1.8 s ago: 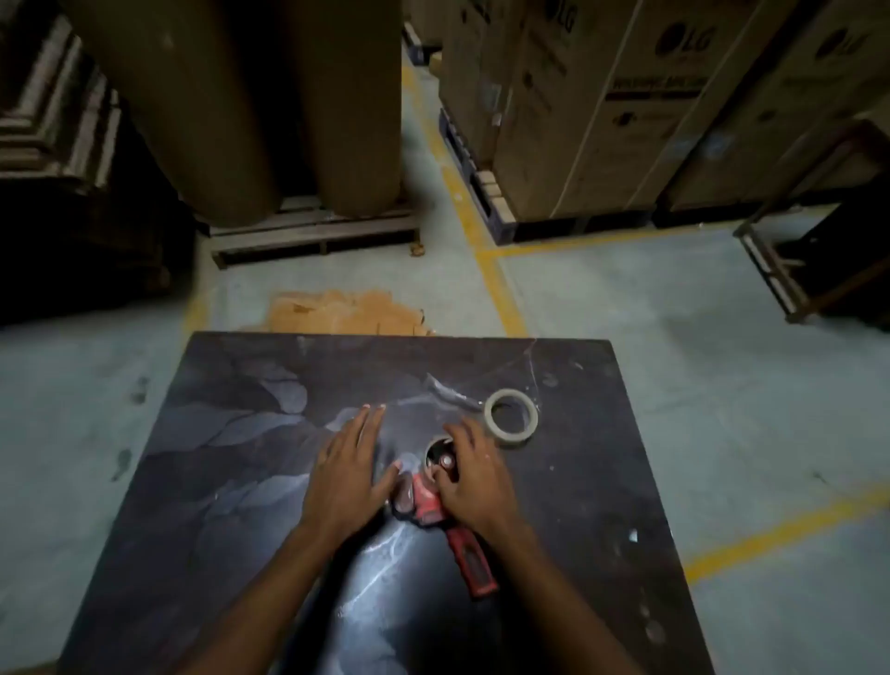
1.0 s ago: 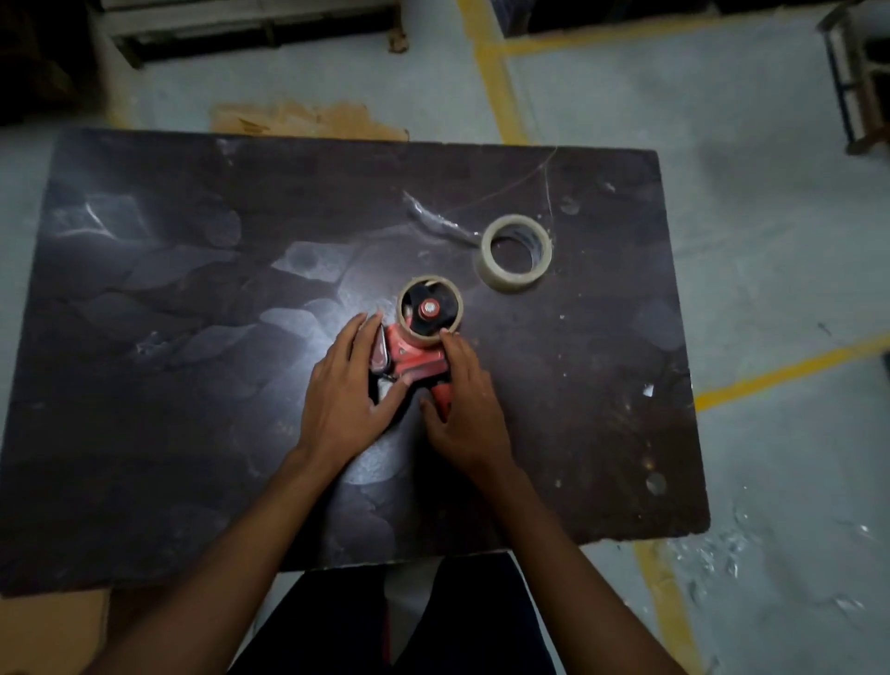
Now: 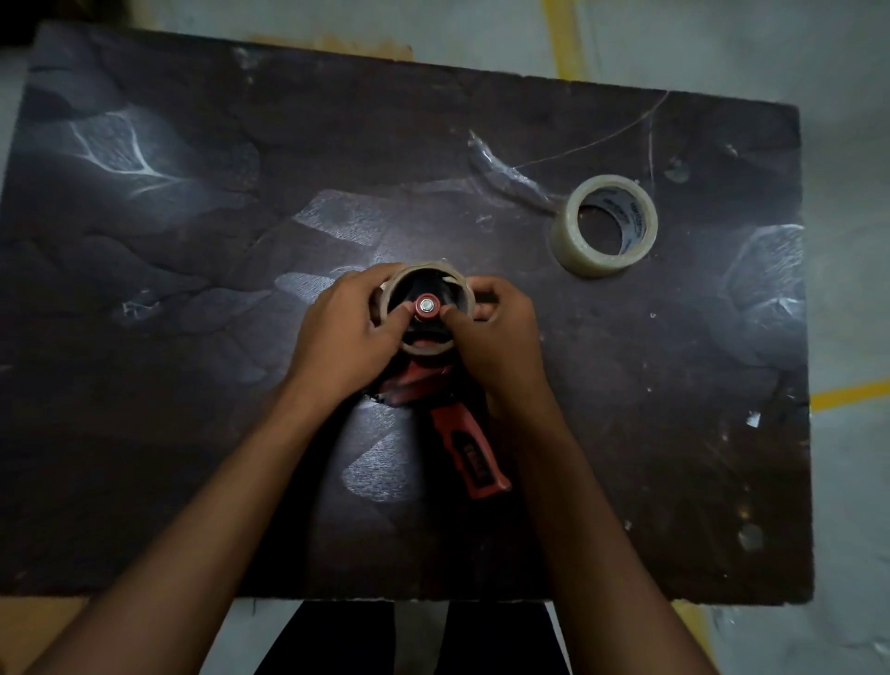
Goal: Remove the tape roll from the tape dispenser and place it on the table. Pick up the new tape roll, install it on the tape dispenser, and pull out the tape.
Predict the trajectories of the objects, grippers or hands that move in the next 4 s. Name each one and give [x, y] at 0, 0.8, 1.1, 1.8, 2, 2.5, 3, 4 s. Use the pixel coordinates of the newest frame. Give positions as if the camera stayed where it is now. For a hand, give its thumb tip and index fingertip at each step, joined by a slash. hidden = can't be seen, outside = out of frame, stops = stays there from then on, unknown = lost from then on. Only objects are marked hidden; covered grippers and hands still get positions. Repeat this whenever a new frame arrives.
red and black tape dispenser: [420, 381] [423, 373] [426, 363] [416, 346] [404, 333] [385, 329] [381, 332] [372, 337]
empty cardboard tape roll: [427, 306] [592, 371] [633, 363] [612, 365] stops
full roll of clear tape: [606, 225] [606, 225] [606, 225] [567, 211] [506, 185] [414, 266] [414, 271] [407, 274]
left hand: [406, 302]/[413, 268] [419, 295]/[417, 275] [422, 287]/[422, 268] [419, 275]/[417, 257] [404, 266]/[405, 247] [344, 253]/[359, 226] [338, 337]/[326, 298] [352, 359]/[332, 353]
right hand: [440, 311]/[450, 293] [593, 344]/[594, 327] [648, 340]/[632, 317] [598, 215]/[600, 192] [542, 193]/[531, 152] [432, 222]/[397, 194] [436, 234]/[393, 201] [398, 268]/[401, 193]

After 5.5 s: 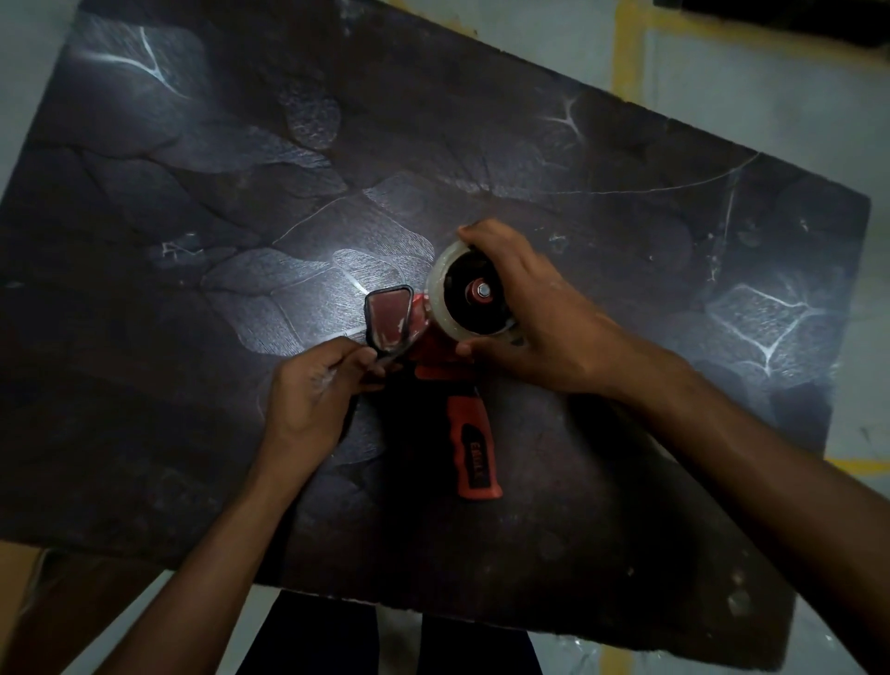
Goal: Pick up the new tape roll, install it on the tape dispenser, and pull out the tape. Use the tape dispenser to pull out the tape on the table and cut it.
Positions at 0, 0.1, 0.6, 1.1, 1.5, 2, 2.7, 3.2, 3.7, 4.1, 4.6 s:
red and black tape dispenser: [442, 353] [441, 353] [440, 353] [438, 354] [444, 354] [444, 357] [483, 344] [483, 376] [472, 399] [526, 514] [519, 520]
full roll of clear tape: [476, 292] [474, 293] [472, 292] [470, 294] [486, 299] [487, 297] [538, 288] [534, 303] [503, 319] [532, 440] [509, 457]
left hand: [367, 348]/[393, 362] [373, 347]/[389, 364] [376, 375]/[380, 355] [384, 384]/[368, 291] [400, 362]/[368, 288] [397, 357]/[371, 280] [357, 318]/[382, 296] [337, 350]/[380, 322] [371, 443]/[373, 335] [376, 456]/[403, 358] [417, 518]/[459, 452]
right hand: [461, 350]/[464, 234] [458, 350]/[460, 238] [449, 349]/[452, 240] [440, 350]/[450, 234] [455, 368]/[515, 293] [425, 396]/[414, 408] [456, 394]/[483, 411] [462, 413]/[483, 434] [447, 438]/[469, 451] [508, 541]/[535, 577] [500, 550]/[519, 572]

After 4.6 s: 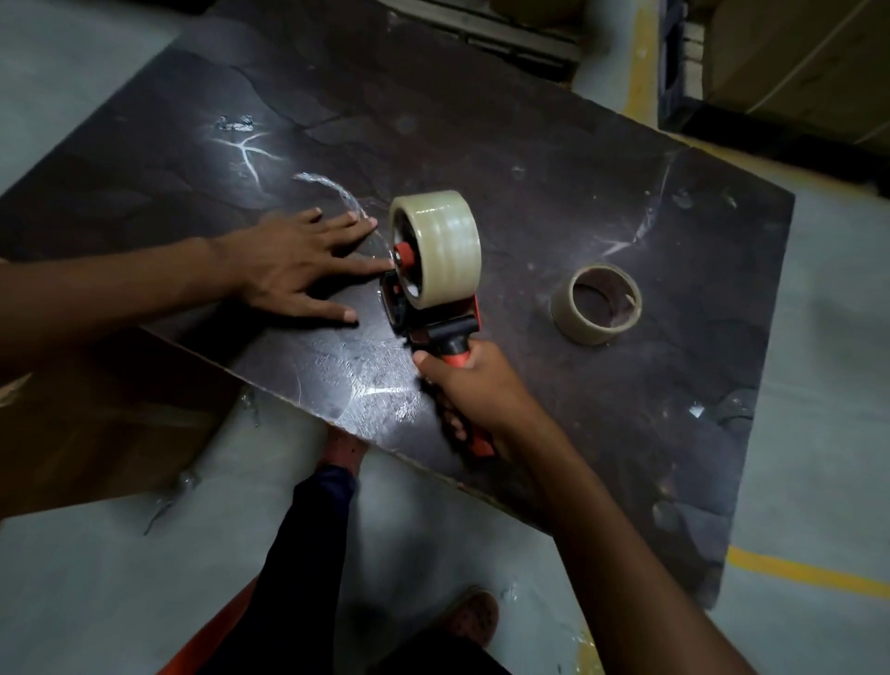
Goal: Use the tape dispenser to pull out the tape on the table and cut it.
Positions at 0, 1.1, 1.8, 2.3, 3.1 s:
red and black tape dispenser: [438, 322] outside [573, 659] [565, 658] [715, 464]
full roll of clear tape: [434, 248] [627, 601] [579, 569] [578, 573] [801, 485]
left hand: [355, 317]/[400, 261] [452, 601]/[508, 504] [453, 605]/[508, 501] [453, 608]/[509, 501] [531, 501]/[540, 388]
right hand: [419, 352]/[431, 372] outside outside outside [732, 481]/[672, 494]

